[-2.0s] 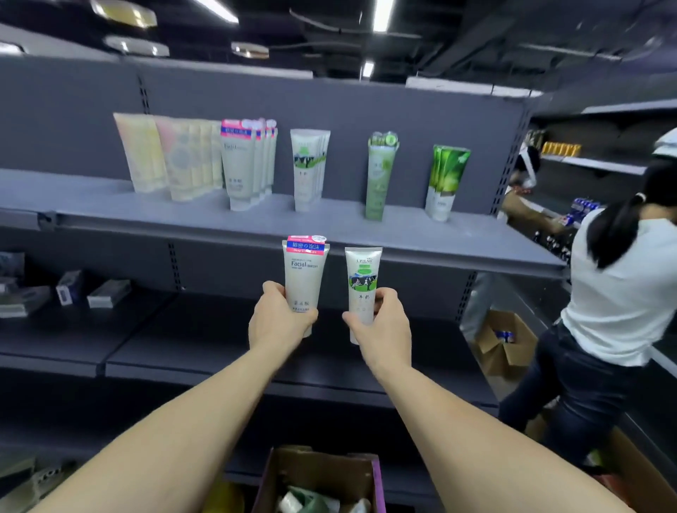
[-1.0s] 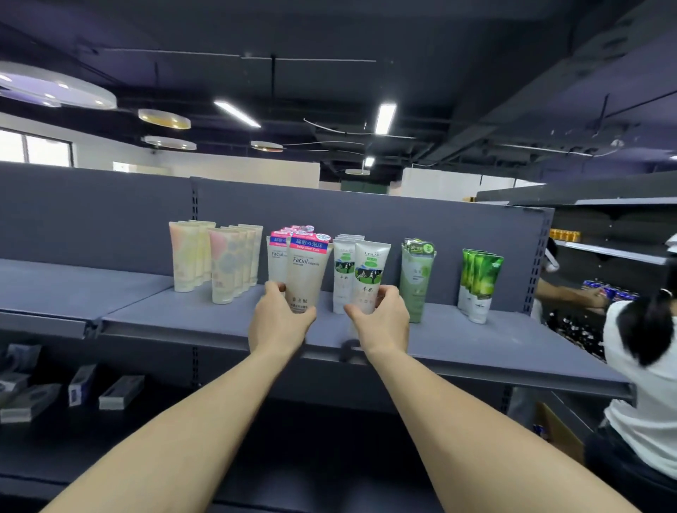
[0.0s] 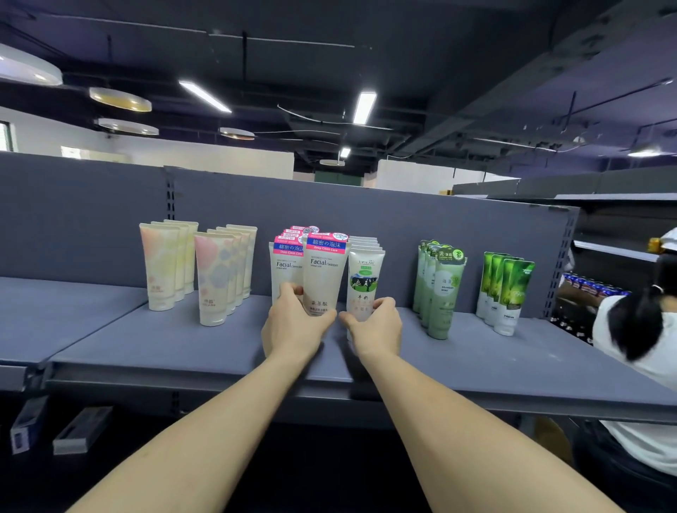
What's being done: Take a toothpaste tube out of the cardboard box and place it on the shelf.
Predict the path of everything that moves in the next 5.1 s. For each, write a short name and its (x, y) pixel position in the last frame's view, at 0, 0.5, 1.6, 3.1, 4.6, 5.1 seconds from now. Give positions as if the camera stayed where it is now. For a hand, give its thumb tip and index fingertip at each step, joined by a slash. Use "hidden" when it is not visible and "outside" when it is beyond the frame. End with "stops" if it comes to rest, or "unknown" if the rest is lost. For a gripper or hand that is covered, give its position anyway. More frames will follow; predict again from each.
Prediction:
white facial wash tube with pink and blue top: (323, 273) (288, 285) (285, 285) hidden hidden hidden
left hand: (335, 310)/(305, 294) (298, 321)/(267, 304) (296, 322)/(272, 311) outside outside outside
right hand: (342, 312)/(371, 308) (340, 311)/(356, 321) (320, 322)/(330, 321) outside outside outside

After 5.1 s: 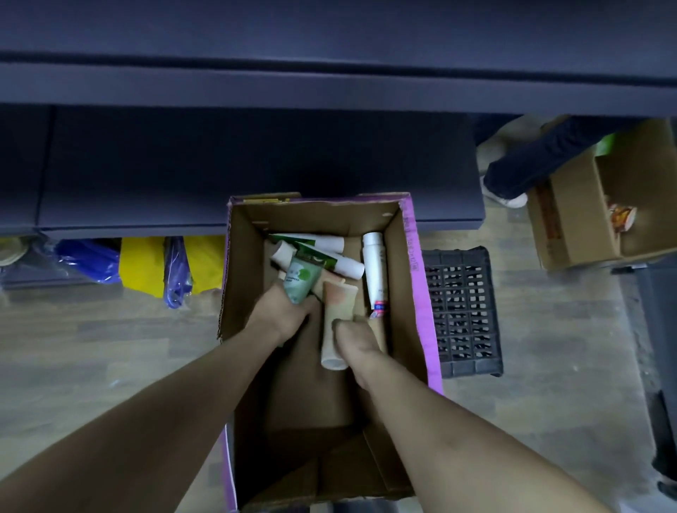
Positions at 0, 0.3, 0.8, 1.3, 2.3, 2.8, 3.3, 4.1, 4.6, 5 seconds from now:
light green tube: (301, 276) (298, 279) (314, 306) hidden hidden hidden hidden hidden hidden hidden
peach and yellow tube: (337, 314) (363, 294) (409, 299) hidden hidden hidden hidden hidden hidden hidden
left hand: (318, 298)/(296, 291) (307, 313)/(282, 296) (336, 347)/(293, 311) unknown
right hand: (337, 327)/(336, 321) (347, 302)/(367, 304) (382, 328)/(413, 285) unknown

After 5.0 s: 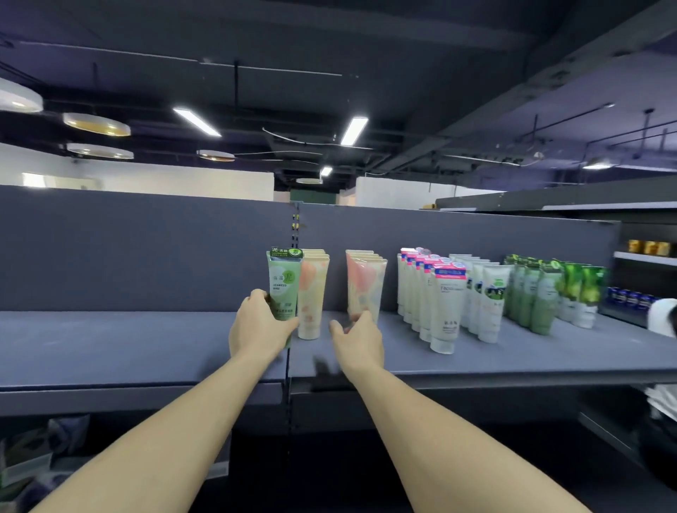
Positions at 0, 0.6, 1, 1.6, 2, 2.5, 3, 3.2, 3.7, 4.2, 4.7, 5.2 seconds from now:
light green tube: (284, 283) (436, 311) (559, 352) (571, 329) (540, 302) (528, 300) (516, 298) (517, 299) (516, 305) (516, 305) (516, 305) hidden
left hand: (298, 318)/(273, 301) (481, 363)/(442, 335) (672, 430)/(606, 391) outside/(626, 361) (619, 336)/(582, 322) (595, 325)/(568, 314) (572, 321)/(548, 307) (575, 324)/(547, 309) (597, 319)/(573, 316) (607, 439)/(595, 447) outside outside
right hand: (335, 320)/(352, 318) (505, 365)/(512, 361) outside outside (632, 341)/(624, 335) (595, 321)/(589, 317) (573, 318)/(569, 316) (574, 319)/(570, 316) (604, 324)/(601, 331) (622, 421)/(615, 424) outside outside

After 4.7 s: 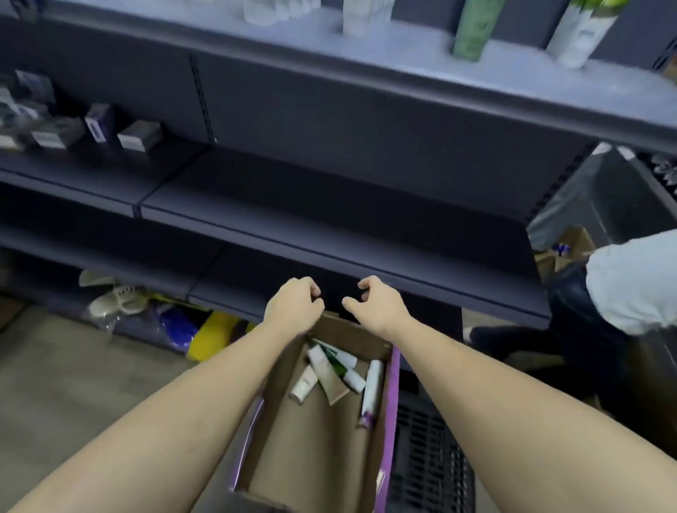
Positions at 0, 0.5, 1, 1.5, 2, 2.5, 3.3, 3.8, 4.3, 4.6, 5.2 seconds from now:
pink and blue pastel tube: (305, 384) (309, 376) (312, 371) (311, 375) (309, 393) (299, 385) (302, 387) (304, 392) (315, 347) (305, 334) (104, 169)
peach and yellow tube: (328, 376) (328, 376) (325, 363) (321, 365) (323, 431) (325, 431) (339, 409) (335, 391) (354, 357) (357, 340) (294, 179)
left hand: (318, 297)/(317, 293) (317, 364)/(316, 361) (314, 386)/(303, 376) (312, 387)/(302, 381) (308, 410)/(299, 397) (313, 412)/(291, 399) (306, 421)/(290, 404) (314, 417)/(301, 414) (322, 384)/(306, 360) (319, 369)/(297, 343) (222, 230)/(187, 188)
right hand: (346, 297)/(360, 283) (346, 366)/(356, 357) (330, 381)/(334, 373) (331, 383)/(335, 368) (335, 409)/(343, 391) (353, 422)/(348, 407) (332, 428)/(347, 422) (323, 407)/(341, 402) (341, 375)/(364, 369) (341, 361)/(367, 351) (271, 217)/(316, 200)

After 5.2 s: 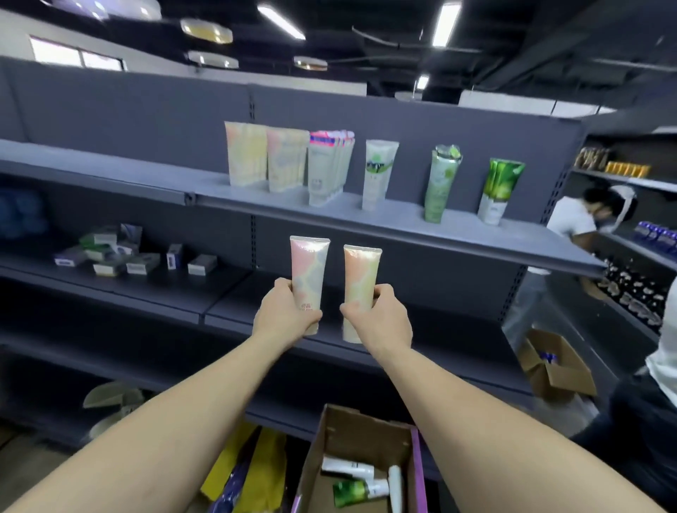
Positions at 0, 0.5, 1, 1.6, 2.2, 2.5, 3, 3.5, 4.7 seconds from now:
pink and blue pastel tube: (308, 276) (184, 197) (176, 163) (195, 137) (195, 135) (197, 134) (213, 137) (264, 156) (267, 160)
peach and yellow tube: (360, 283) (251, 209) (238, 173) (231, 146) (227, 147) (228, 148) (228, 152) stops
left hand: (318, 312)/(297, 291) (199, 237)/(182, 215) (188, 197)/(176, 178) (202, 167)/(193, 150) (203, 162)/(195, 147) (207, 161)/(197, 145) (224, 162)/(217, 147) (271, 183)/(262, 167) (258, 192)/(252, 178)
right hand: (347, 303)/(367, 295) (236, 228)/(263, 221) (225, 189)/(250, 184) (219, 161)/(241, 159) (214, 161)/(236, 158) (217, 162)/(237, 158) (242, 162)/(257, 161) (292, 176)/(295, 174) (282, 186)/(288, 182)

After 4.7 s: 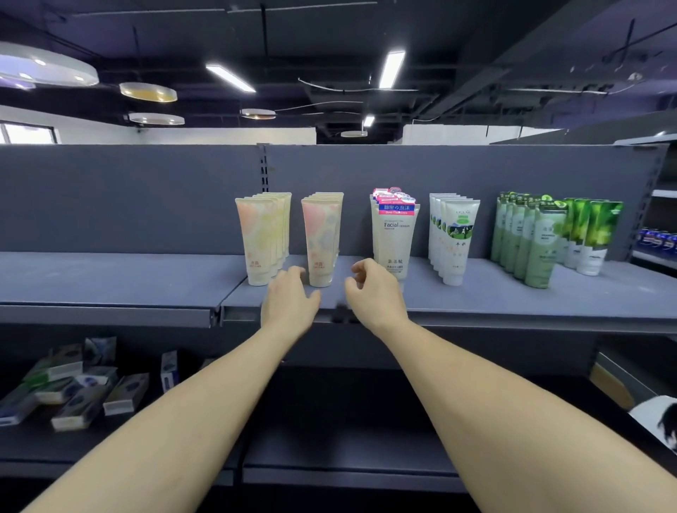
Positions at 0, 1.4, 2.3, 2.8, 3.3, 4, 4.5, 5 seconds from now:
dark green tube with white base: hidden outside outside outside outside outside outside (491, 381)
white facial wash tube with pink and blue top: hidden outside outside outside outside outside outside (564, 408)
left hand: (316, 289)/(300, 268) outside outside outside outside outside outside (494, 414)/(460, 393)
right hand: (353, 277)/(355, 268) outside outside outside outside outside outside (524, 432)/(550, 415)

